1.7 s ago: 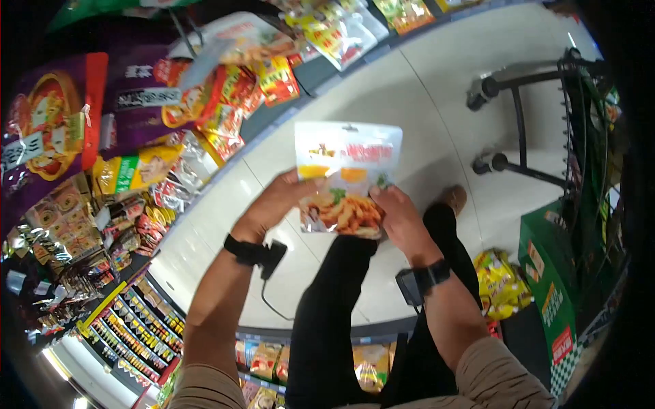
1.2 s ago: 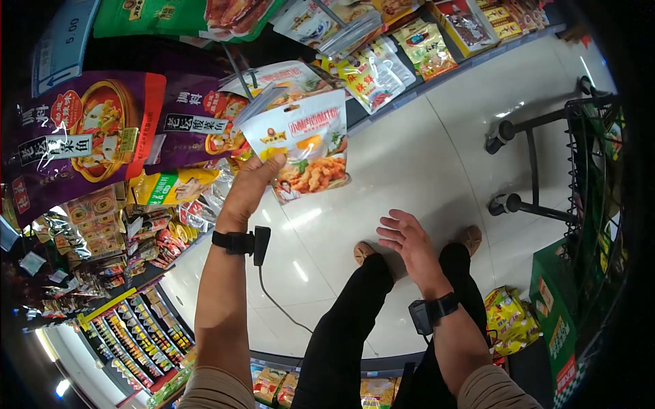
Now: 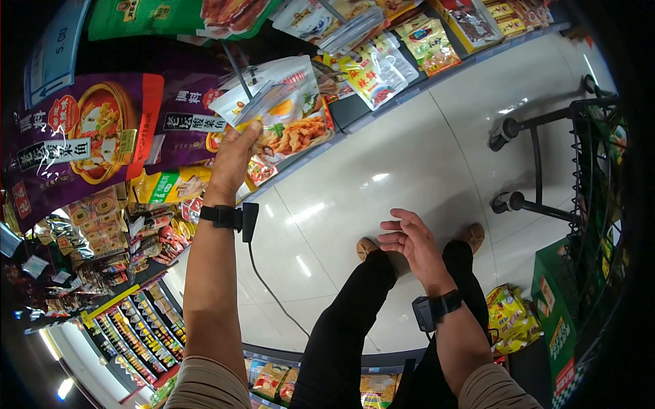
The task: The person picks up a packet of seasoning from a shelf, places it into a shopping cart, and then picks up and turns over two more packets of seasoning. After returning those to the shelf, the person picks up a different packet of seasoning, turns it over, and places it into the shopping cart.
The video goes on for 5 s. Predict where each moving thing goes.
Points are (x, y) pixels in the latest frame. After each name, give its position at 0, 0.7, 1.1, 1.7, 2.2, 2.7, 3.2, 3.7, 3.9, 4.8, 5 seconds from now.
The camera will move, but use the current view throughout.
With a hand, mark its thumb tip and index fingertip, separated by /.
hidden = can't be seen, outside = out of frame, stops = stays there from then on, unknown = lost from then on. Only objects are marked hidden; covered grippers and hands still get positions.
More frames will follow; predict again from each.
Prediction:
white seasoning packet with fried pork picture: (281, 112) (276, 95) (296, 81) (283, 74) (277, 63) stops
left hand: (254, 122)/(263, 122) (253, 123)/(258, 126) (206, 88)/(253, 88) (211, 61)/(264, 58) (201, 106)/(245, 103) (387, 320)/(381, 308) (422, 321)/(414, 312) (399, 312)/(393, 319) (398, 310)/(393, 317) (401, 311)/(395, 318) (398, 316)/(392, 322)
right hand: (407, 219)/(393, 213) (421, 213)/(404, 207) (439, 210)/(422, 203) (451, 210)/(434, 203) (444, 229)/(429, 225) (490, 213)/(471, 206) (463, 62)/(444, 49) outside outside (407, 5)/(396, 17) (420, 115)/(413, 102)

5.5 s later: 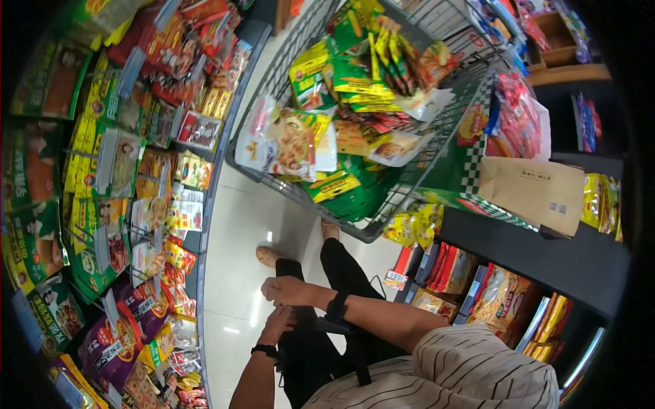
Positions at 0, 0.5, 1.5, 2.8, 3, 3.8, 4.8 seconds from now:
left hand: (289, 307)/(292, 309) (301, 274)/(300, 272) (376, 201)/(369, 193) (370, 202)/(365, 204) (371, 201)/(366, 203) (372, 200)/(367, 203) (309, 210)/(292, 185)
right hand: (264, 292)/(266, 296) (330, 276)/(323, 278) (407, 195)/(399, 197) (404, 152)/(404, 148) (405, 151)/(403, 146) (416, 65)/(414, 58) (481, 182)/(431, 188)

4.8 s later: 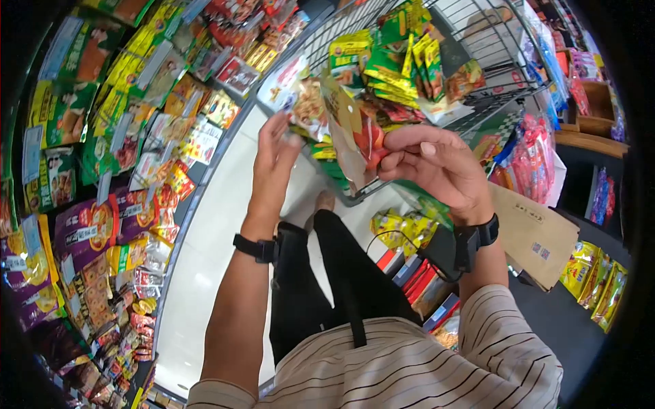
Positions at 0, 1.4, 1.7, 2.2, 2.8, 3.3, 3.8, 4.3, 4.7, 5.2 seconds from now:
red and yellow seasoning packet: (351, 131) (209, 199) (203, 201) (205, 197) (208, 195) (193, 190) (129, 258) (55, 348) (60, 368) hidden
left hand: (294, 136)/(290, 118) (221, 219)/(233, 202) (205, 221)/(215, 205) (208, 219)/(217, 205) (210, 216)/(221, 203) (197, 216)/(208, 199) (140, 300)/(142, 270) (86, 381)/(69, 352) (91, 398)/(73, 367) (74, 391)/(64, 371)
right hand: (434, 139)/(390, 135) (244, 246)/(231, 229) (297, 198)/(286, 188) (314, 179)/(313, 161) (315, 173)/(316, 158) (317, 175)/(318, 161) (322, 175)/(324, 162) (189, 238)/(185, 215) (105, 400)/(95, 374) (79, 393)/(75, 376)

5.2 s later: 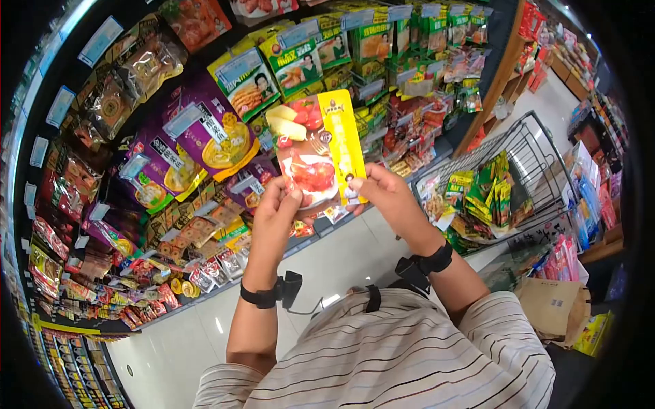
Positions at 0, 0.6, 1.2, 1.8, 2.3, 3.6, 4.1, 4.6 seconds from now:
red and yellow seasoning packet: (318, 153) (328, 81) (347, 9) outside outside (338, 10) (334, 2) (344, 11)
left hand: (297, 189)/(301, 180) (332, 114)/(320, 103) (350, 5)/(339, 1) outside outside/(355, 0) (372, 11)/(393, 23) outside/(358, 10) outside/(334, 5)
right hand: (355, 181)/(346, 182) (374, 107)/(360, 109) (391, 26)/(381, 33) (391, 8)/(379, 13) (412, 11)/outside (394, 53)/(379, 20) (406, 32)/(381, 2) (374, 3)/(358, 6)

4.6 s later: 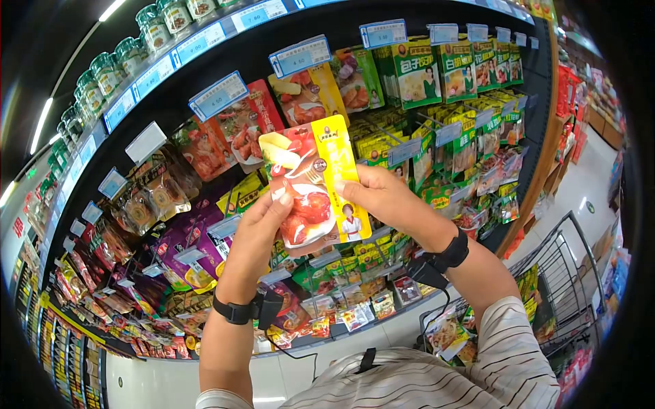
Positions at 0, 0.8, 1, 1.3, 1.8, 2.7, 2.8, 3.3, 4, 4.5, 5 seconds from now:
red and yellow seasoning packet: (315, 185) (303, 140) (306, 124) (308, 108) (310, 112) (302, 97) (309, 105) stops
left hand: (285, 192)/(296, 186) (277, 140)/(288, 143) (281, 127)/(293, 127) (288, 110)/(297, 109) (291, 111)/(302, 114) (294, 124)/(291, 123) (289, 129)/(284, 126) (282, 235)/(289, 225) (315, 375)/(320, 373) (337, 390)/(339, 388) (404, 393)/(401, 391)
right hand: (338, 184)/(325, 182) (349, 31)/(326, 35) (348, 25)/(326, 30) (352, 28)/(330, 34) (353, 33)/(332, 38) (324, 104)/(311, 96) (316, 116)/(307, 94) (317, 145)/(310, 122) (358, 383)/(355, 382) (374, 402)/(371, 401) (444, 388)/(440, 387)

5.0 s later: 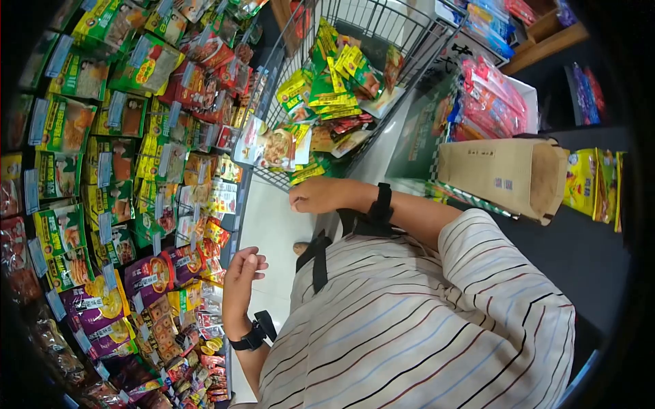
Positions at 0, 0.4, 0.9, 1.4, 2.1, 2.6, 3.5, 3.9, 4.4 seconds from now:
light green seasoning packet with vegetable picture: hidden hidden hidden hidden hidden hidden (240, 54) (139, 197) (136, 269)
left hand: (252, 256)/(257, 251) (263, 248)/(267, 245) (260, 245)/(265, 244) (266, 235)/(272, 238) (261, 213)/(267, 222) (260, 222)/(266, 229) (187, 211)/(196, 203) (146, 256)/(147, 223) (149, 296)/(152, 286)
right hand: (294, 209)/(296, 208) (309, 186)/(310, 189) (317, 144)/(317, 150) (347, 38)/(343, 42) (346, 40)/(340, 39) (338, 39)/(340, 40) (263, 2)/(252, 10) (131, 134)/(122, 148) (107, 216)/(105, 223)

